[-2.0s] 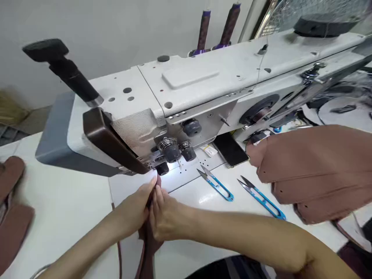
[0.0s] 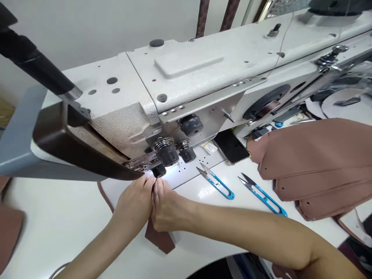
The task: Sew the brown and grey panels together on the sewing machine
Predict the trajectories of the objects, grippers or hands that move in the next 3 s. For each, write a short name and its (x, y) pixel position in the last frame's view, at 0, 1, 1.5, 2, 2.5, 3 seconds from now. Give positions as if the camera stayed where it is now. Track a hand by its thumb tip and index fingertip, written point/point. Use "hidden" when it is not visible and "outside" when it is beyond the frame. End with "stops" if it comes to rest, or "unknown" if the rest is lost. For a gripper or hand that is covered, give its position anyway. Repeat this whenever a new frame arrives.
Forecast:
brown and grey joined panel: (125, 201) (124, 190) (120, 187) (119, 184) (116, 183) (114, 155)
left hand: (147, 187)/(155, 183) (148, 186)/(155, 186) (148, 176)/(154, 180) (142, 177)/(144, 183) (143, 173)/(147, 175) (155, 187)/(151, 175)
right hand: (152, 205)/(149, 192) (146, 219)/(145, 201) (148, 206)/(144, 189) (150, 202)/(142, 186) (150, 202)/(142, 186) (152, 202)/(136, 194)

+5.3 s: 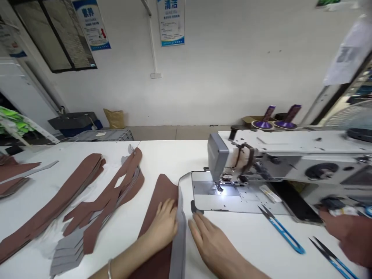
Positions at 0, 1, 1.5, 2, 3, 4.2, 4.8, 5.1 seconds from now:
brown and grey joined panel: (160, 229) (169, 220) (163, 228) (191, 242) (218, 247) (223, 251) (226, 245) (223, 248)
long curved brown and grey strip: (55, 203) (72, 187) (50, 164) (166, 208) (207, 210) (210, 212) (217, 215) (213, 215)
left hand: (177, 221)/(180, 209) (72, 196)/(73, 194) (73, 142)/(66, 136) (199, 203)/(200, 202) (215, 200)/(218, 193) (211, 207)/(217, 198) (222, 201)/(221, 194) (216, 208)/(219, 198)
right hand: (197, 238)/(190, 234) (196, 206)/(189, 204) (192, 209)/(185, 201) (206, 232)/(201, 224) (228, 221)/(223, 213) (233, 222)/(229, 216) (231, 215)/(226, 206) (232, 226)/(228, 216)

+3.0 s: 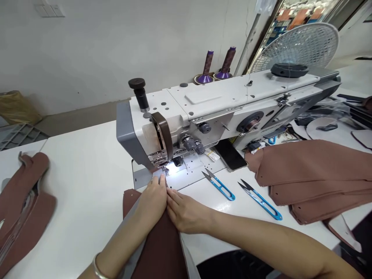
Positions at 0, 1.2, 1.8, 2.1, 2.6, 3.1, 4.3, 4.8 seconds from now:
brown and grey joined panel: (160, 248) (165, 251) (167, 243) (164, 248) (168, 238) (169, 243) (162, 241) (158, 236)
long curved brown and grey strip: (137, 221) (141, 221) (148, 223) (144, 224) (153, 232) (154, 227) (152, 205) (153, 191)
left hand: (157, 189)/(163, 176) (153, 200)/(161, 183) (163, 189)/(165, 176) (157, 200)/(163, 182) (162, 191)/(166, 176) (163, 201)/(168, 184) (161, 197)/(167, 181) (162, 193)/(168, 181)
right hand: (169, 211)/(165, 202) (175, 208)/(172, 201) (173, 201)/(168, 192) (174, 214)/(170, 203) (172, 204)/(168, 194) (173, 213)/(169, 204) (171, 209)/(167, 199) (171, 206)/(168, 199)

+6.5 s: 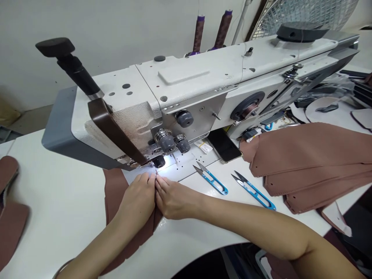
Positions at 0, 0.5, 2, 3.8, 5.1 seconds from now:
brown and grey joined panel: (122, 217) (119, 201) (118, 182) (84, 172) (61, 272)
long curved brown and grey strip: (133, 175) (132, 174) (151, 173) (87, 151) (96, 217)
left hand: (148, 186)/(155, 185) (149, 182)/(155, 183) (146, 179)/(154, 173) unknown
right hand: (158, 198)/(154, 188) (158, 195)/(152, 185) (157, 200)/(150, 191) (153, 196)/(142, 188) (131, 254)/(135, 251)

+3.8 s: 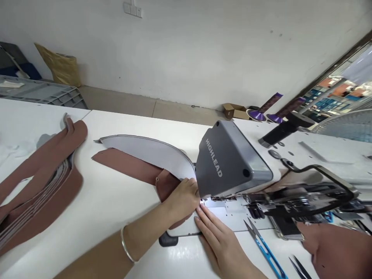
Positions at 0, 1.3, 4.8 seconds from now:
brown and grey joined panel: (142, 169) outside hidden
long curved brown and grey strip: (154, 151) (159, 232) hidden
right hand: (204, 235)/(195, 219) outside outside

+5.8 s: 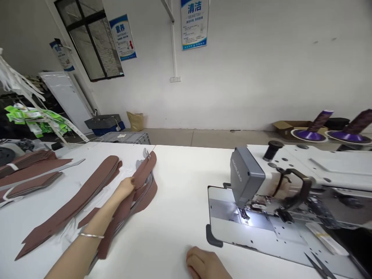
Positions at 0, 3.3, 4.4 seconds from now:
notched brown and grey strip: (129, 194) (230, 253) (243, 271)
wide brown panel with grey backing: hidden (194, 219) (211, 247)
left hand: (139, 183)/(139, 178) (202, 245)/(214, 236) (230, 238)/(231, 225)
right hand: (189, 263)/(190, 272) (222, 253)/(219, 236) (241, 262)/(234, 247)

